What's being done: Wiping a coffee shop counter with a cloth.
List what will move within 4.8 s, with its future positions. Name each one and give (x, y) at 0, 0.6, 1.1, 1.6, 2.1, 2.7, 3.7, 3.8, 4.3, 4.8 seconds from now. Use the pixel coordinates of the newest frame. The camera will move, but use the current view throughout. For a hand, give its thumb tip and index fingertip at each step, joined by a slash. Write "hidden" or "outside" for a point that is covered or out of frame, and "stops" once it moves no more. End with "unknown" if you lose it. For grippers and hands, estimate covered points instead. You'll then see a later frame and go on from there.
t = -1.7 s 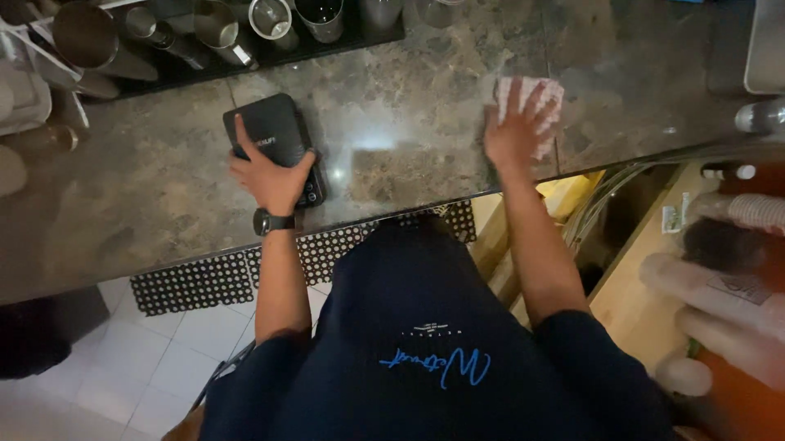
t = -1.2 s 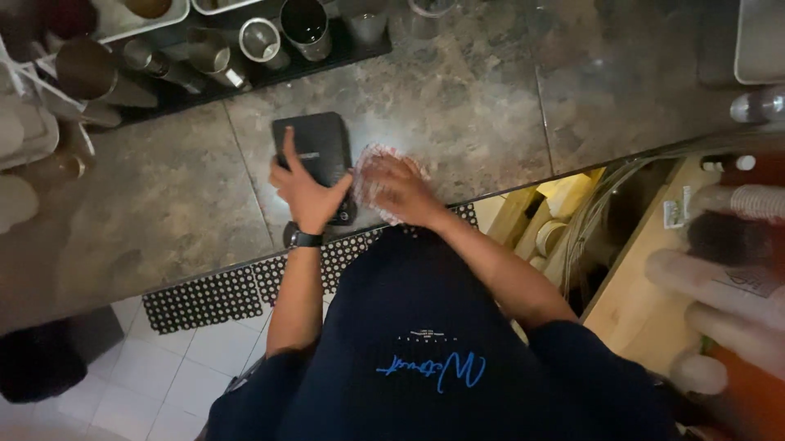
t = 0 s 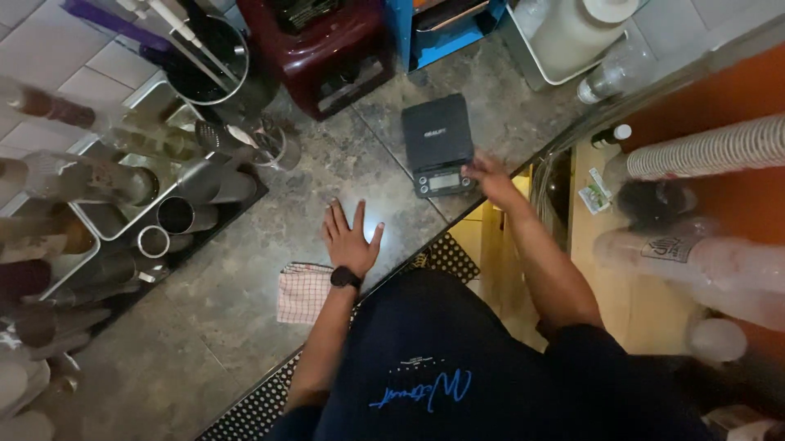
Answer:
black digital coffee scale: (439, 145) (453, 132) (456, 129) (457, 126) (452, 127) (435, 142) (417, 128) stops
left hand: (381, 223)/(359, 200) (378, 222)/(359, 200) (379, 222)/(361, 201) (378, 222)/(360, 201) (375, 221)/(357, 201) (373, 218)/(356, 198) (371, 219)/(353, 199) (371, 219)/(353, 199) (369, 218)/(352, 197) (358, 229)/(349, 215)
right hand: (458, 171)/(463, 149) (476, 143)/(484, 126) (486, 140)/(496, 135) (452, 164)/(498, 123) (450, 181)/(489, 124) (432, 188)/(469, 138) (416, 178)/(446, 126) (416, 176)/(446, 125) (412, 171)/(446, 125) (413, 167)/(445, 125)

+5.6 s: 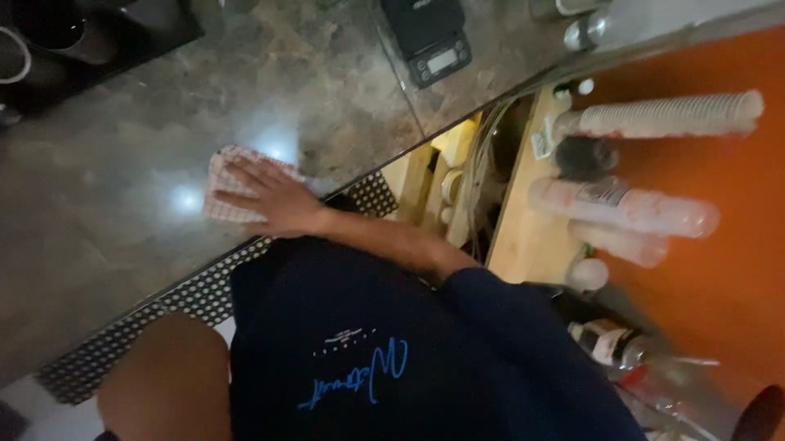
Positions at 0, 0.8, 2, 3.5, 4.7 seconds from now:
red and white checkered cloth: (249, 186) (297, 142) (328, 107) (291, 116) (365, 100)
left hand: (343, 258)/(349, 233) (159, 403)/(183, 391) (139, 209)/(101, 192) (154, 201)/(88, 175) (162, 196)/(116, 175)
right hand: (239, 231)/(219, 194) (275, 171)/(275, 129) (293, 118)/(322, 82) (265, 142)/(271, 101) (343, 125)/(341, 88)

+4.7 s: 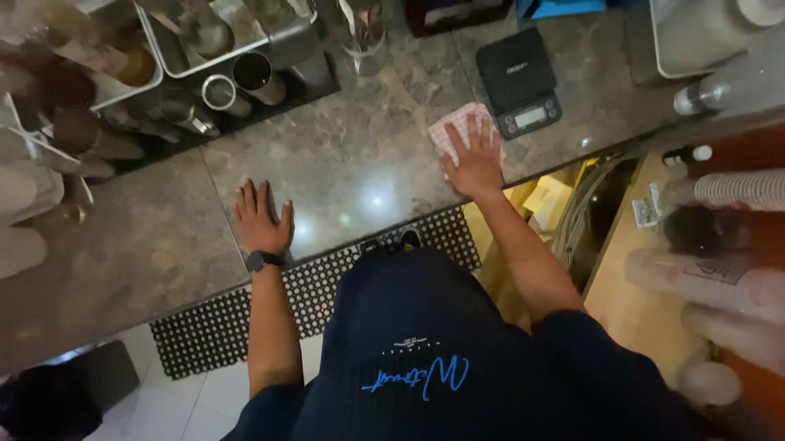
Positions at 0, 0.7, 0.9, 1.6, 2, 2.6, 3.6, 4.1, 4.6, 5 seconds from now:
red and white checkered cloth: (466, 138) (451, 117) (402, 135) (427, 138) (419, 164) (486, 181) (476, 199) (520, 180) (505, 160) (463, 174)
left hand: (291, 203)/(265, 183) (291, 203)/(265, 183) (291, 202)/(265, 183) (292, 200)/(266, 179) (293, 204)/(268, 183) (293, 203)/(268, 182) (345, 203)/(328, 179) (352, 197)/(335, 174) (349, 192)/(331, 170) (345, 194)/(327, 173)
right hand: (443, 159)/(445, 126) (424, 156)/(432, 107) (402, 166)/(387, 131) (418, 165)/(403, 135) (406, 185)/(394, 163) (468, 189)/(468, 177) (460, 199)/(455, 188) (498, 186)/(524, 160) (465, 170)/(490, 141) (436, 192)/(437, 159)

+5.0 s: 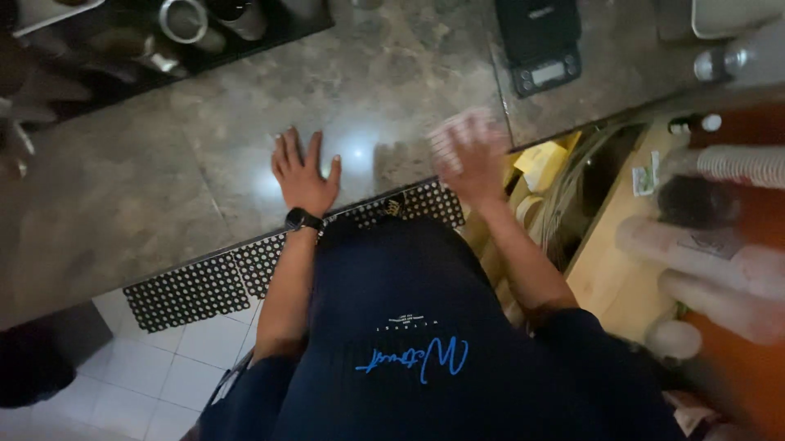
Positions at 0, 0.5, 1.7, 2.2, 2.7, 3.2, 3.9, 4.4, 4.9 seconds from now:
red and white checkered cloth: (467, 143) (354, 164) (356, 144) (390, 125) (421, 132) (391, 177) (240, 159) (258, 145) (163, 144)
left hand: (339, 158)/(320, 133) (296, 171)/(274, 145) (239, 175)/(213, 146) (241, 172)/(217, 142) (240, 172)/(215, 142) (243, 175)/(218, 146) (243, 178)/(219, 148) (297, 161)/(265, 117) (209, 144)/(161, 118)
right hand: (436, 161)/(441, 124) (339, 185)/(330, 152) (337, 162)/(339, 126) (362, 130)/(372, 98) (389, 133)/(408, 102) (358, 190)/(362, 159) (286, 165)/(291, 134) (381, 133)/(410, 106) (383, 133)/(408, 110)

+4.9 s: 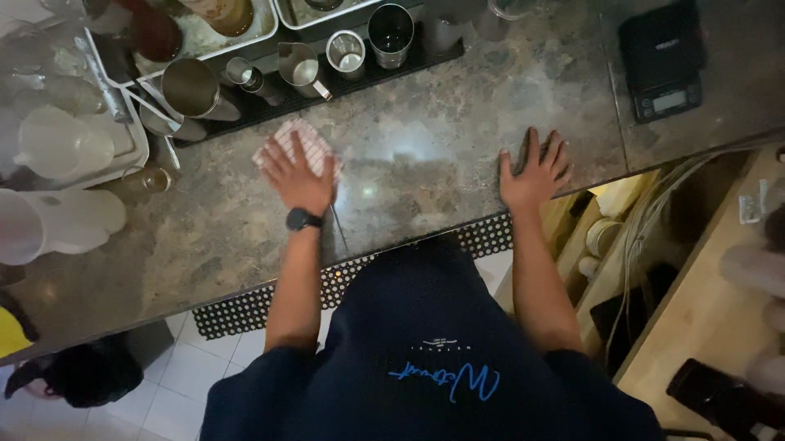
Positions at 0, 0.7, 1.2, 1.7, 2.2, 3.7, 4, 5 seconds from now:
red and white checkered cloth: (298, 156) (288, 154) (314, 173) (395, 190) (327, 152) (355, 153) (360, 180) (438, 140)
left hand: (338, 157)/(299, 132) (327, 155)/(287, 131) (351, 187)/(322, 163) (418, 221)/(398, 172) (367, 167)/(331, 131) (398, 169)/(362, 131) (400, 200)/(368, 156) (472, 156)/(445, 116)

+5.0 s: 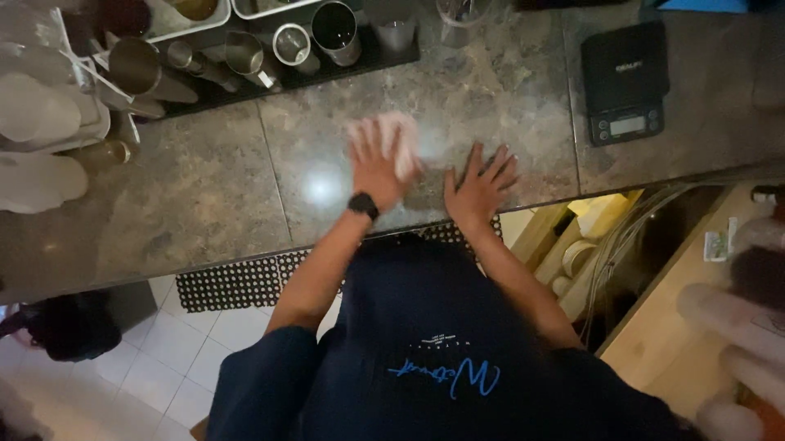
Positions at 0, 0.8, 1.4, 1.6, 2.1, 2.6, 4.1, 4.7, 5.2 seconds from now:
red and white checkered cloth: (384, 146) (380, 186) (384, 182) (356, 186) (395, 175) (366, 134) (314, 181) (258, 179) (166, 179)
left hand: (419, 164)/(390, 123) (401, 213)/(396, 166) (407, 206)/(402, 162) (384, 211)/(371, 164) (419, 197)/(409, 151) (400, 158)/(376, 116) (340, 199)/(322, 159) (289, 195)/(262, 162) (214, 186)/(166, 159)

